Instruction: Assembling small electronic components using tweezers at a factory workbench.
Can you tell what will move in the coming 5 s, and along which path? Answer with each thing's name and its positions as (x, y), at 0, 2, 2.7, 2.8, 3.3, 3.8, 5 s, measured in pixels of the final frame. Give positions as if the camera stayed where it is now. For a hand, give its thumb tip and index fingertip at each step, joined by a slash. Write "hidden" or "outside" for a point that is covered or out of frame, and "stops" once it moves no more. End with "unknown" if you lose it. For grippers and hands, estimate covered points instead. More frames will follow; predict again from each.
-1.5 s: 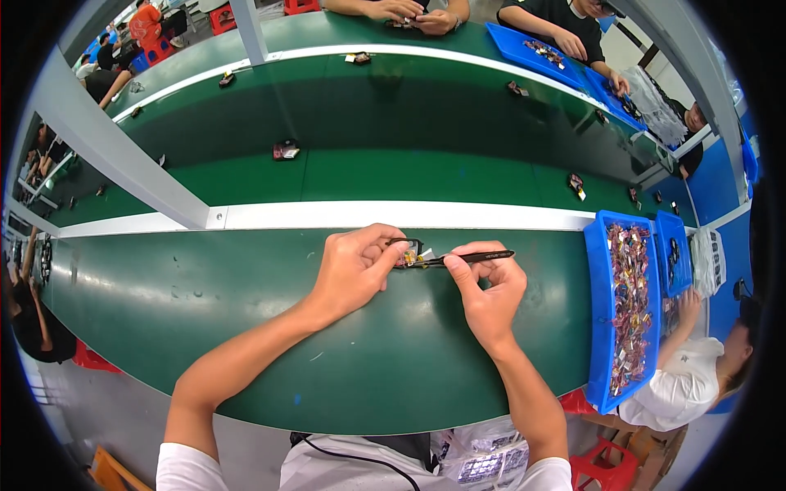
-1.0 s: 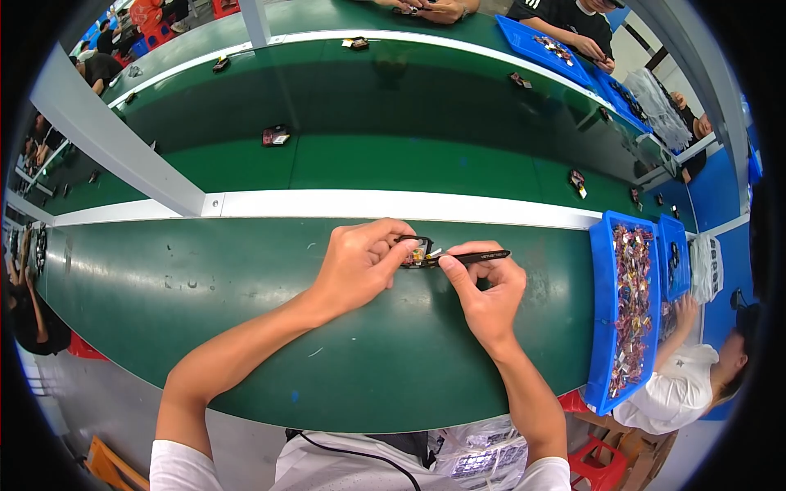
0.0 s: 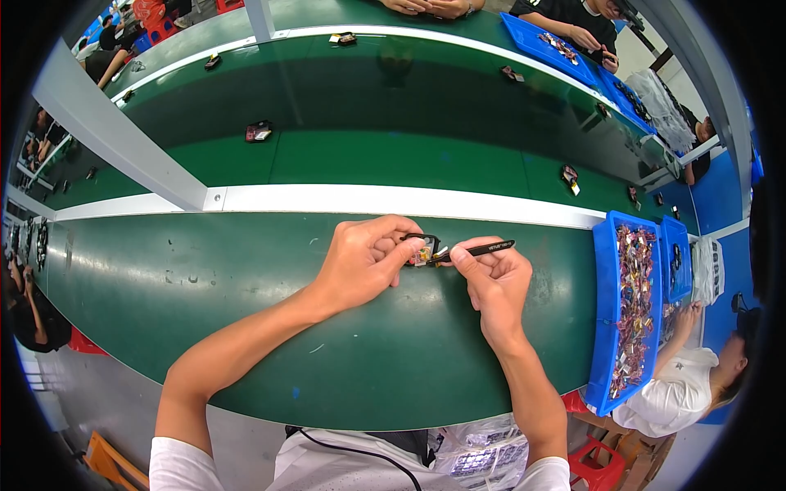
black tweezers: (473, 250) (461, 275) (457, 281) (457, 283) (453, 288) (444, 292) (435, 276)
small black electronic module with battery: (421, 250) (421, 255) (421, 256) (421, 257) (421, 258) (415, 253) (291, 126)
left hand: (417, 243)/(419, 236) (411, 236)/(421, 236) (412, 238)/(421, 237) (411, 240)/(420, 238) (415, 245)/(421, 238) (416, 252)/(418, 241) (449, 125)/(454, 115)
right hand: (456, 250)/(457, 249) (437, 269)/(447, 264) (432, 278)/(443, 269) (431, 278)/(442, 272) (430, 278)/(436, 281) (429, 280)/(428, 281) (422, 268)/(433, 267)

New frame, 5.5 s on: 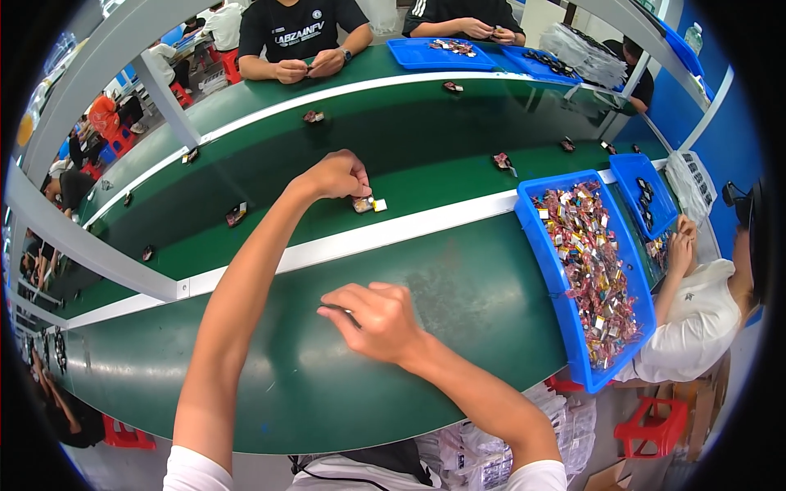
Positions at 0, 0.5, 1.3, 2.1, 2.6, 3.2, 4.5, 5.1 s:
black tweezers: (341, 312) (364, 281) (375, 281) (377, 277) (377, 277) (376, 278) (368, 295) (369, 294)
small black electronic module with battery: (364, 203) (294, 267) (291, 290) (290, 285) (295, 282) (302, 283) (312, 292) (316, 293)
left hand: (366, 190)/(360, 189) (311, 249)/(314, 249) (330, 279)/(334, 277) (329, 282)/(331, 270) (329, 279)/(332, 268) (328, 280)/(333, 269) stops
right hand: (329, 308)/(334, 304) (344, 288)/(350, 282) (362, 282)/(366, 278) (366, 275)/(369, 273) (365, 275)/(368, 270) (362, 280)/(366, 274) (350, 296)/(353, 291) (350, 296)/(356, 291)

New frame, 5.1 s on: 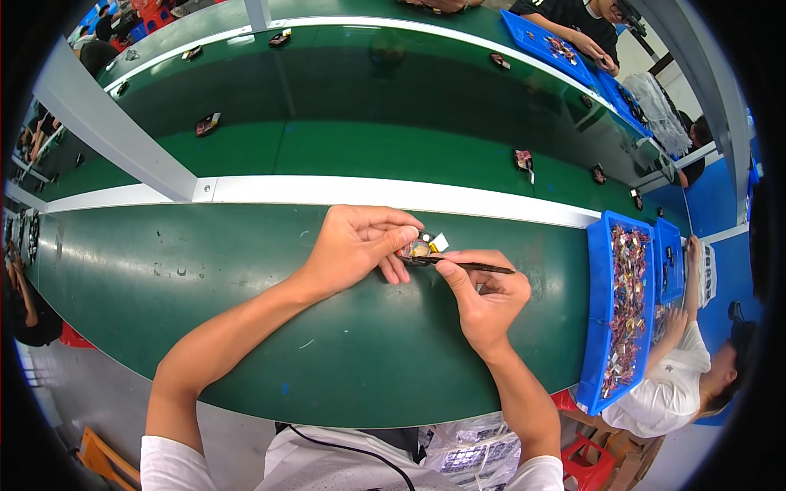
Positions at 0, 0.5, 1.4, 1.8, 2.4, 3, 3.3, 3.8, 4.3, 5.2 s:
black tweezers: (464, 265) (463, 271) (435, 295) (435, 292) (448, 266) (428, 270) (428, 272) (469, 246) stops
small black electronic module with battery: (418, 249) (417, 248) (416, 245) (412, 246) (317, 116) (274, 119) stops
small black electronic module with battery: (523, 160) (523, 160) (523, 160) (523, 160) (523, 160) (515, 160) (507, 163) (455, 247) (426, 248) (432, 251)
left hand: (412, 230)/(421, 228) (411, 227)/(420, 225) (416, 242)/(418, 228) (413, 243)/(412, 232) (312, 106)/(304, 104) (461, 136)/(453, 132) (440, 135)/(430, 135) (404, 208)/(399, 210) (410, 229)/(409, 226) (414, 235)/(416, 232)
right hand: (441, 261)/(450, 257) (438, 263)/(448, 257) (434, 287)/(423, 279) (426, 278)/(422, 275) (427, 256)/(438, 254) (415, 261)/(427, 257) (411, 263)/(423, 260) (449, 247)/(455, 240) stops

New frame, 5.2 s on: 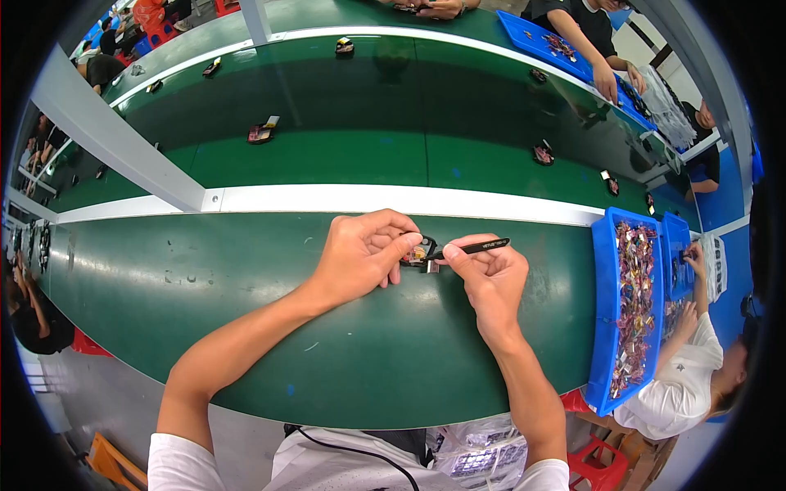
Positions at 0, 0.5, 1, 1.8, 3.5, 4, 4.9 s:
black tweezers: (467, 250) (468, 249) (469, 255) (463, 270) (455, 273) (453, 284) (449, 286)
right hand: (449, 250)/(452, 245) (451, 248)/(452, 244) (448, 255)/(453, 247) (437, 263)/(445, 257) (427, 270)/(437, 263) (422, 275)/(432, 272) (423, 272)/(429, 274)

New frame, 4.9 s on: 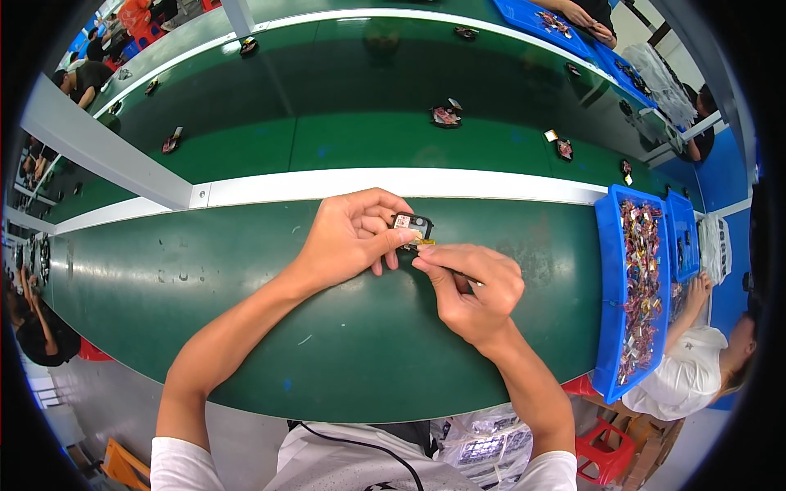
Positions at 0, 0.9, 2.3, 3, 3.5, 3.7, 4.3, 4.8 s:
black tweezers: (450, 273) (445, 244) (481, 222) (470, 231) (474, 227) (474, 227) (480, 225) (480, 236)
small black electronic module with battery: (411, 232) (296, 112) (226, 121) stops
small black electronic module with battery: (445, 115) (445, 115) (407, 222) (408, 227) (409, 233) (409, 233) (420, 221) (424, 222)
left hand: (408, 229)/(410, 217) (294, 110)/(288, 110) (402, 208)/(399, 209) (408, 214)/(406, 214) (414, 221)/(415, 218) (412, 218)/(416, 215) (409, 213)/(423, 200) (406, 208)/(421, 202)
right hand: (421, 258)/(428, 260) (427, 238)/(439, 234) (458, 221)/(466, 218) (450, 230)/(464, 251) (453, 227)/(459, 223) (455, 227)/(459, 222) (465, 223)/(465, 221) (456, 234)/(464, 226)

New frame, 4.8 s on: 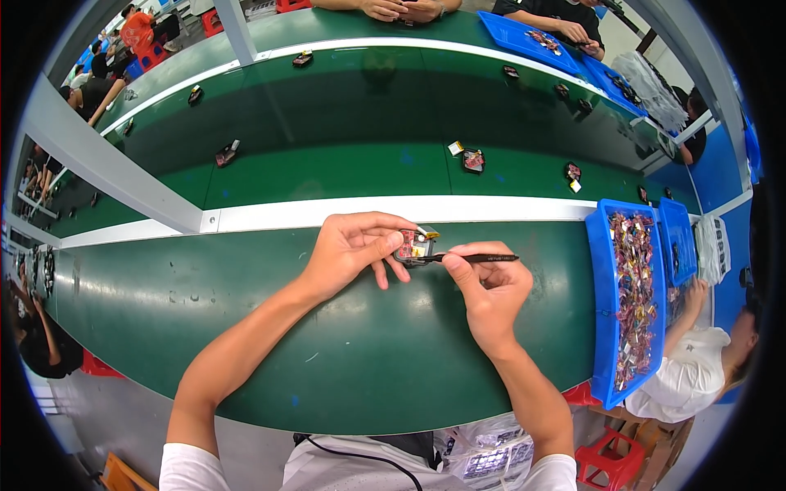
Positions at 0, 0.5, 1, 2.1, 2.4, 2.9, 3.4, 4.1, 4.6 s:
black tweezers: (469, 258) (461, 271) (458, 270) (458, 269) (453, 272) (451, 281) (436, 290) (443, 262) (441, 265)
small black electronic module with battery: (414, 247) (412, 250) (409, 251) (409, 249) (410, 251) (414, 253) (409, 253) (277, 149) (267, 154)
small black electronic module with battery: (473, 161) (473, 161) (473, 161) (473, 161) (473, 161) (473, 161) (473, 161) (473, 161) (372, 163)
left hand: (400, 234)/(413, 228) (398, 235)/(413, 229) (401, 236)/(414, 233) (398, 232)/(409, 230) (399, 234)/(410, 231) (405, 242)/(415, 234) (408, 247)/(410, 235) (269, 130)/(261, 130) (362, 156)/(339, 165)
right hand: (447, 256)/(454, 249) (436, 265)/(443, 261) (432, 266)/(440, 262) (433, 264)/(442, 257) (428, 268)/(437, 261) (425, 273)/(432, 268) (418, 277)/(419, 275) (427, 259)/(439, 254) (425, 261)/(437, 256)

